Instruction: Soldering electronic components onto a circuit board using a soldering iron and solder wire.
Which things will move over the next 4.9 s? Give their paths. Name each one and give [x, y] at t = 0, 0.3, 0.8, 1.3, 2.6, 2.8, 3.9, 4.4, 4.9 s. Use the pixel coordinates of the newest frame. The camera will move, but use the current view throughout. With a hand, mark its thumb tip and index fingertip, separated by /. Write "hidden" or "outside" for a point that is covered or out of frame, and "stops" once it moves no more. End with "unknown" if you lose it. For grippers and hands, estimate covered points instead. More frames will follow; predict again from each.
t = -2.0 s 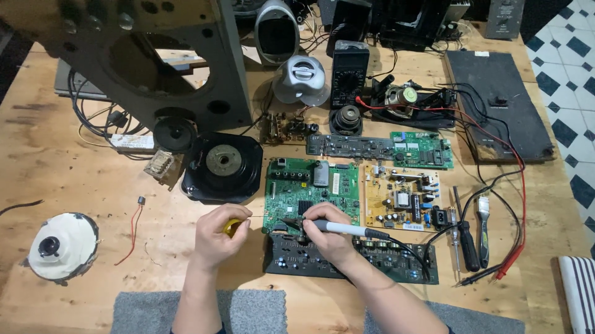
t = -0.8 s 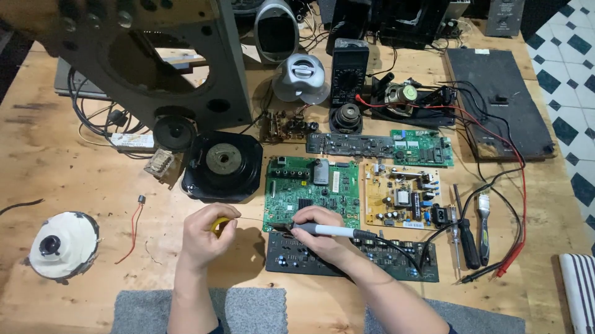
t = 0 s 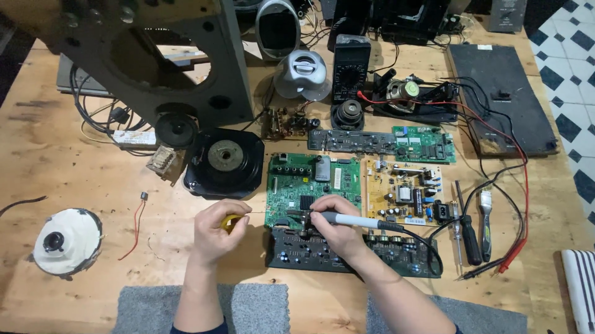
white and grey soldering iron: [348, 220] [350, 235] [338, 237] [338, 238] [336, 239] [334, 239] [331, 240] [328, 244] [342, 239]
right hand: [311, 212]/[315, 212] [307, 226]/[318, 213] [302, 230]/[302, 223] [301, 230]/[304, 224] [298, 231]/[302, 222] [296, 235]/[301, 222] [296, 233]/[300, 221] [293, 235]/[295, 223] [307, 225]/[309, 222]

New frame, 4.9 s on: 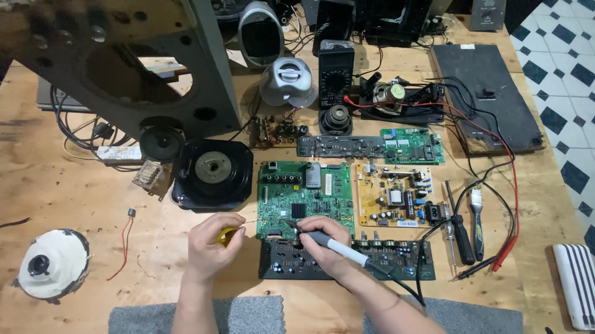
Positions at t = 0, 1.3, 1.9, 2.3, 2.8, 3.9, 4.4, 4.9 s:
white and grey soldering iron: [337, 246] [337, 246] [338, 245] [337, 245] [353, 236] [347, 237] [345, 237] [350, 235]
yellow solder wire spool: [226, 235] [230, 236] [229, 237] [232, 236] [235, 226] [230, 223] stops
left hand: [242, 228]/[241, 227] [247, 229]/[246, 229] [245, 230]/[245, 231] [248, 230]/[247, 231] [246, 231]/[251, 217] [251, 225]/[246, 220] stops
right hand: [300, 234]/[302, 230] [301, 236]/[302, 233] [302, 236]/[302, 233] [301, 238]/[302, 234] [315, 224]/[319, 218] [306, 227]/[315, 224] [303, 226]/[310, 224] [309, 222]/[314, 222]

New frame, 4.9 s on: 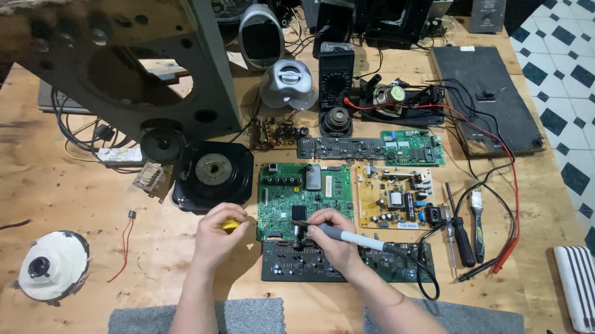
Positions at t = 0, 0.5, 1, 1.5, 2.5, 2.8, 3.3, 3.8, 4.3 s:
white and grey soldering iron: [351, 238] [345, 239] [352, 236] [353, 238] [350, 248] [359, 226] [347, 197] [333, 199] [333, 200]
right hand: [309, 224]/[314, 224] [306, 226]/[311, 226] [311, 224]/[317, 226] [311, 226]/[316, 226] [310, 236]/[313, 236] [318, 226]/[325, 218] [310, 207]/[323, 188] [300, 206]/[310, 191] [301, 208]/[309, 193]

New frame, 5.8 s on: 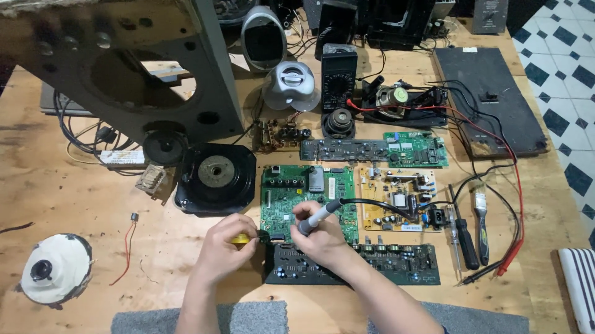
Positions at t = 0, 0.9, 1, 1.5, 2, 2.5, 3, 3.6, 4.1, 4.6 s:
white and grey soldering iron: [315, 219] [322, 219] [341, 211] [322, 217] [327, 223] [338, 219] [357, 209] [379, 245] [389, 239] [378, 249]
yellow solder wire spool: [240, 239] [236, 239] [230, 236] [258, 241] [254, 242] [247, 243] [244, 239] [261, 245] [249, 234] [262, 238]
left hand: [255, 238]/[254, 241] [253, 237]/[251, 239] [248, 231]/[249, 233] [271, 238]/[267, 237] [271, 240]/[268, 240] [264, 240]/[261, 240] [260, 236]/[256, 234] [280, 249]/[270, 239] [266, 238]/[260, 218] [280, 239]/[274, 229]
right hand: [292, 226]/[294, 213] [293, 227]/[295, 218] [306, 222]/[312, 223] [285, 240]/[285, 220] [286, 235]/[294, 235] [296, 229]/[303, 231] [318, 209]/[314, 211] [336, 236]/[344, 232] [343, 229]/[355, 219] [337, 235]/[340, 234]

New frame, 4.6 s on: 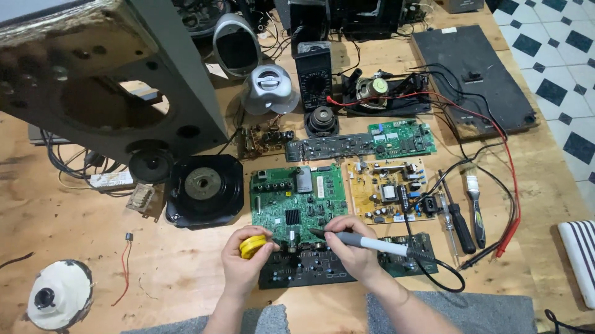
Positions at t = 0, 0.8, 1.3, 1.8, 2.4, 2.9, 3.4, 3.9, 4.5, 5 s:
left hand: [271, 244]/[264, 234] [254, 239]/[249, 231] [259, 241]/[261, 228] [257, 239]/[263, 234] [264, 242]/[269, 237] stops

